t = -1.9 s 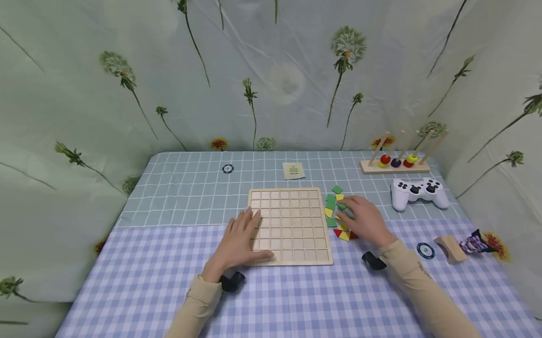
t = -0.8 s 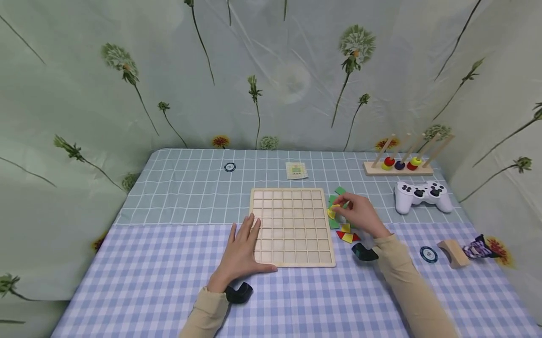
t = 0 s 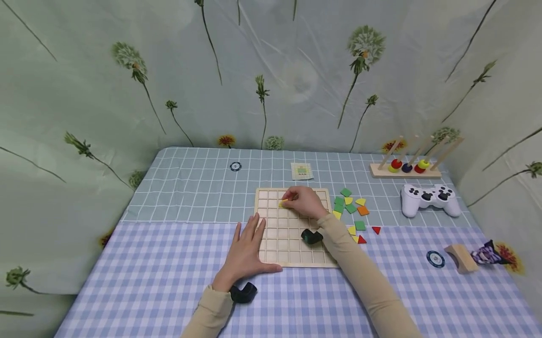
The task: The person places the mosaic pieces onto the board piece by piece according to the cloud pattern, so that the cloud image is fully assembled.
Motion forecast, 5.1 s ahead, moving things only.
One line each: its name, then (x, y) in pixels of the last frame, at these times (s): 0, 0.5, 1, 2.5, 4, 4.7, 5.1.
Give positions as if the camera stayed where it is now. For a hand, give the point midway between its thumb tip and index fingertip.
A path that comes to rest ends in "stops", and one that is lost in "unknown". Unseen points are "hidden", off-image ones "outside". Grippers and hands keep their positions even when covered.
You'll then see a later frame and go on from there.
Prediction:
orange square tile: (363, 211) (363, 211) hidden (351, 204) (292, 203) stops
right hand: (280, 203) (280, 203) (321, 201) (349, 207) (291, 203) (342, 198) (360, 204)

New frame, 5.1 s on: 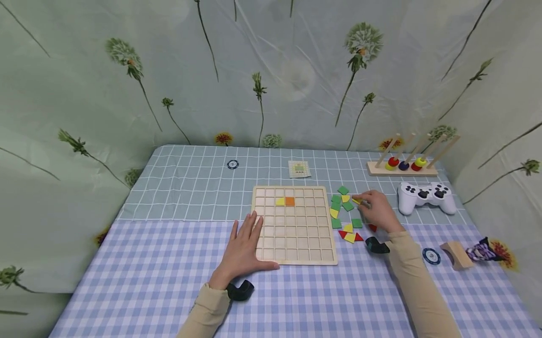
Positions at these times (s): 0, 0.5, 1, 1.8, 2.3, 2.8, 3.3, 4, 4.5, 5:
yellow mosaic tile: (357, 201) (358, 205) (356, 203) (300, 200) stops
yellow mosaic tile: (335, 213) (335, 213) (335, 213) hidden hidden hidden (334, 212) (335, 212) (327, 204) (288, 204)
right hand: (357, 202) (358, 207) (354, 206) (297, 200) (297, 202) (323, 199) (334, 217) (335, 215) (323, 206) (283, 207)

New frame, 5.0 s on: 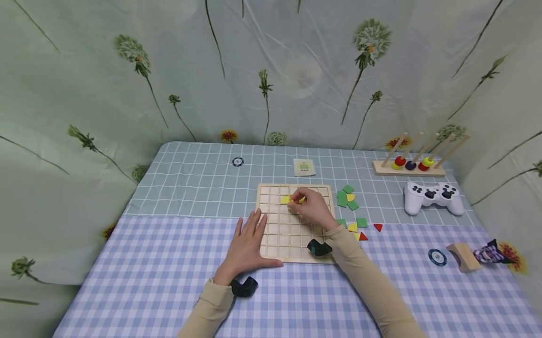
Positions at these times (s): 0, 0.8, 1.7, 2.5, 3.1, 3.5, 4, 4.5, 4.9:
yellow mosaic tile: (292, 202) (275, 208) stops
green square tile: (348, 189) (348, 189) (348, 189) (348, 189) (346, 189) (330, 188) (290, 203) (283, 209) (284, 209)
right hand: (288, 205) (272, 208) (280, 202) (350, 189) (348, 188) (330, 189) (289, 203) (282, 207) (282, 207)

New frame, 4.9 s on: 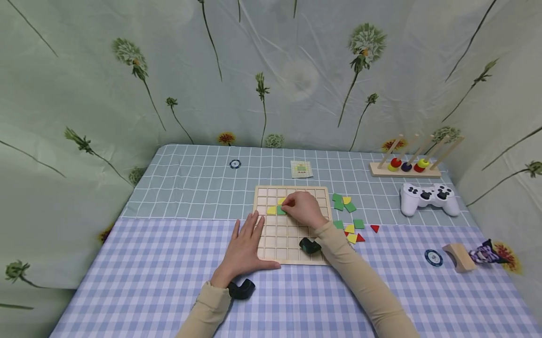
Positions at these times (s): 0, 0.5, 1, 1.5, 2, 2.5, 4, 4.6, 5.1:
green square tile: (337, 197) (337, 197) (339, 198) (338, 197) (340, 199) (309, 202) (292, 211) stops
right hand: (280, 209) (297, 207) (334, 200) (336, 199) (335, 200) (307, 204) (322, 206) (340, 209) (341, 212)

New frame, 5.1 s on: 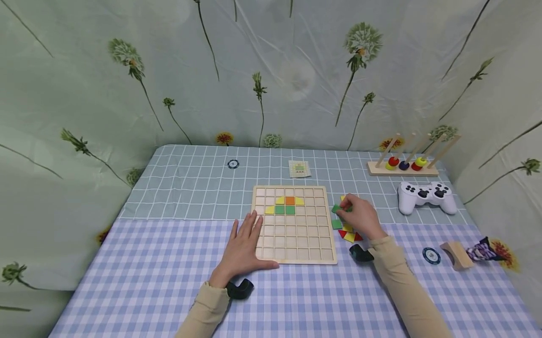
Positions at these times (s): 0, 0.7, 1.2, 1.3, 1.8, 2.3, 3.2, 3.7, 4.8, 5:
green square tile: (336, 209) (305, 210) (300, 209) stops
yellow mosaic tile: (343, 198) (343, 198) (343, 198) (343, 198) (343, 198) (343, 198) (344, 198) (344, 197) (317, 204) (311, 208)
right hand: (339, 211) (305, 211) (299, 209) (298, 210) (299, 215) (322, 207) (345, 199) (344, 199) (314, 207) (309, 210)

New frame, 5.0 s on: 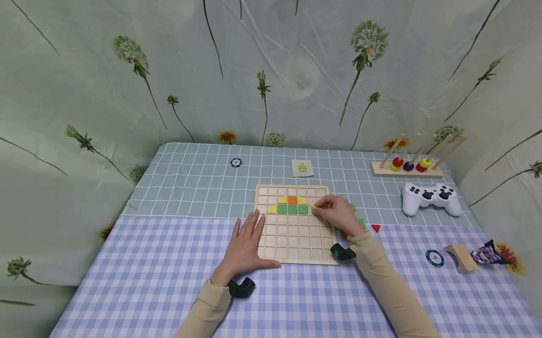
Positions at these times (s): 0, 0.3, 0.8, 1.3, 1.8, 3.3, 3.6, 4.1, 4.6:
yellow mosaic tile: (351, 227) (351, 227) (351, 227) (351, 227) (350, 227) (351, 224) (350, 225) (347, 221) (325, 213)
right hand: (312, 210) (311, 209) (318, 213) (354, 210) (352, 229) (351, 229) (350, 229) (347, 225) (324, 216)

